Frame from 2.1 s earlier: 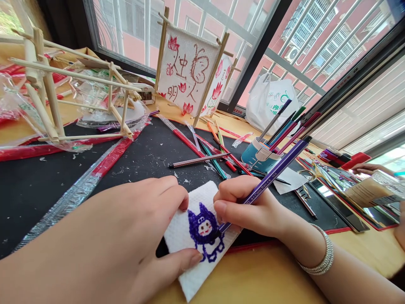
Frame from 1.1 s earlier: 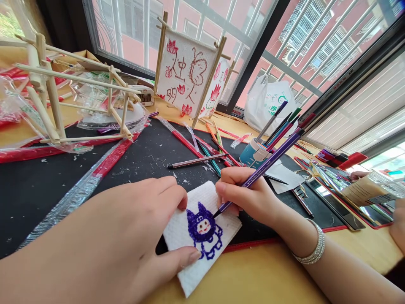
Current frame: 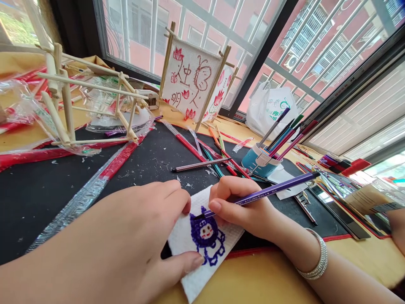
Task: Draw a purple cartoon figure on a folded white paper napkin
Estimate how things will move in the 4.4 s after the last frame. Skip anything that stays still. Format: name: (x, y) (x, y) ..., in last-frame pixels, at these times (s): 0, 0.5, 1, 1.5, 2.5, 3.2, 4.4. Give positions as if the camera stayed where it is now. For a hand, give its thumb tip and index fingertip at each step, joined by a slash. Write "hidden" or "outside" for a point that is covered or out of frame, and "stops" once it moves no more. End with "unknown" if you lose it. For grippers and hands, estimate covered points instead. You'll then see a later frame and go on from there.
purple marker pen: (258, 196) (259, 200) (258, 197) (259, 197) (257, 190) (261, 187) (261, 182)
left hand: (193, 245)/(184, 221) (194, 247)/(183, 219) (193, 251)/(181, 223) (195, 248)/(182, 221) (198, 248)/(183, 220) (196, 248)/(182, 217) (199, 253)/(182, 221)
right hand: (205, 206)/(228, 215) (202, 208)/(228, 217) (203, 207)/(229, 217) (203, 205)/(228, 214) (202, 203)/(230, 213) (208, 197)/(234, 211) (212, 188)/(231, 204)

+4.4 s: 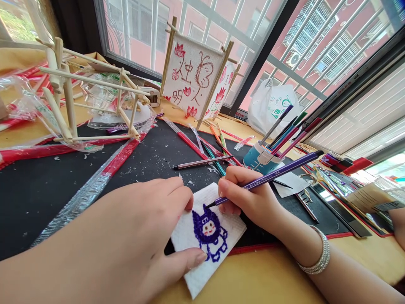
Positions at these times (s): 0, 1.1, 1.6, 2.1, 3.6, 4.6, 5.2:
purple marker pen: (265, 179) (266, 170) (285, 175) (266, 176) (336, 177) (282, 224) (273, 226)
folded white paper napkin with purple cartoon figure: (208, 238) (208, 236) (205, 213) (208, 198) (207, 219) (202, 220) (202, 219)
left hand: (201, 250)/(184, 218) (200, 240)/(186, 217) (197, 181)/(193, 184) (195, 196)/(191, 188) (190, 224)/(199, 203) (179, 234)/(199, 200) (177, 234)/(195, 193)
right hand: (214, 185)/(234, 201) (223, 173)/(238, 191) (236, 153)/(232, 152) (231, 153)/(225, 155) (282, 146)/(276, 169) (222, 221)/(258, 230) (217, 222)/(254, 233)

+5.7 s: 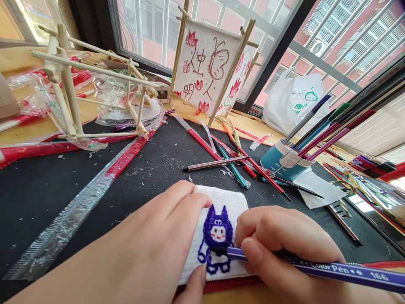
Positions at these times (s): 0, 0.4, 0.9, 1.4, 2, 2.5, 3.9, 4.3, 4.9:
purple marker pen: (320, 269) (320, 275) (322, 277) (322, 266) (320, 274) (322, 262) (323, 252) (323, 245) (324, 252)
left hand: (195, 248)/(204, 197) (186, 254)/(207, 203) (183, 261)/(205, 210) (186, 254)/(206, 202) (184, 251)/(205, 205) (188, 252)/(208, 206) (185, 256)/(203, 210) (202, 250)/(208, 209) (184, 258)/(202, 207)
right hand: (235, 242)/(288, 265) (239, 250)/(290, 266) (240, 250)/(295, 269) (243, 245)/(300, 265) (245, 253)/(296, 264) (246, 241)/(301, 255) (246, 235)/(298, 255) (245, 234)/(295, 254) (244, 240)/(295, 259)

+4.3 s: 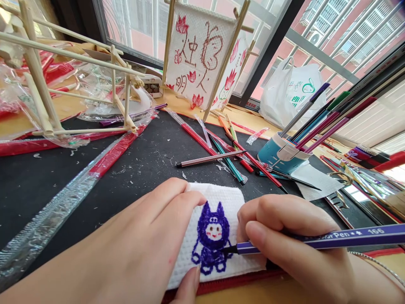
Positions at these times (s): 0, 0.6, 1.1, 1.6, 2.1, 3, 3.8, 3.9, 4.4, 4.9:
purple marker pen: (323, 241) (324, 248) (330, 232) (331, 233) (331, 231) (311, 272) (303, 269) (304, 272) (304, 265) (308, 272)
left hand: (198, 248)/(203, 206) (178, 258)/(195, 205) (197, 266)/(212, 207) (179, 262)/(189, 206) (182, 257)/(192, 204) (180, 250)/(202, 206) (193, 244)/(201, 203) (193, 244)/(202, 205) (182, 247)/(202, 210) (187, 249)/(205, 214)
right hand: (241, 231)/(293, 250) (240, 238)/(293, 256) (247, 225)/(294, 246) (244, 224)/(290, 246) (243, 220)/(285, 241) (215, 246)/(257, 272) (224, 241)/(265, 273) (226, 249)/(272, 278) (229, 243)/(274, 273) (226, 244)/(278, 271)

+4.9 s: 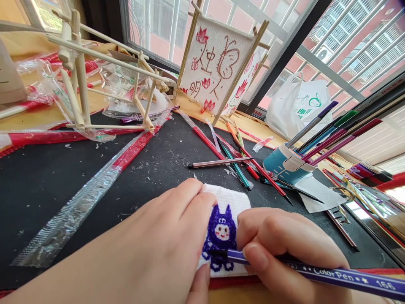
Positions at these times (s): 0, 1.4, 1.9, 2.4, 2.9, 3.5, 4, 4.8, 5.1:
purple marker pen: (316, 274) (283, 186) (306, 197) hidden hidden (277, 150) (263, 152) (300, 162) (281, 172)
folded white paper napkin with purple cartoon figure: (221, 233) (222, 197) (207, 211) (210, 214) stops
left hand: (202, 244)/(218, 213) (197, 179)/(201, 161) (206, 164)/(197, 165) (198, 165)/(191, 157) (197, 171)/(189, 162) unknown
right hand: (238, 243)/(287, 272) (246, 171)/(250, 160) (271, 161)/(262, 161) unknown

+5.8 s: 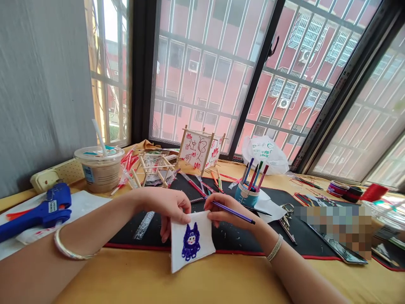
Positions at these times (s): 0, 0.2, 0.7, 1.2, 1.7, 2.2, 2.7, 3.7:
purple marker pen: (232, 211) (227, 216) (224, 215) (231, 213) (233, 208) (237, 202) (236, 209) (227, 231)
folded white paper napkin with purple cartoon figure: (192, 239) (191, 239) (192, 233) (198, 239) (201, 210) (205, 191) (194, 225) (192, 247)
left hand: (192, 224)/(189, 228) (192, 225)/(184, 227) (198, 215)/(193, 215) (198, 219)/(195, 220) (198, 204)/(192, 208) (197, 182)/(193, 184) (186, 213)/(174, 215) (194, 226)/(188, 226)
right hand: (206, 217)/(207, 211) (205, 219)/(203, 212) (201, 214)/(205, 206) (205, 220)/(210, 206) (213, 202)/(218, 194) (219, 189)/(227, 184) (212, 214)/(215, 203) (204, 231)/(209, 219)

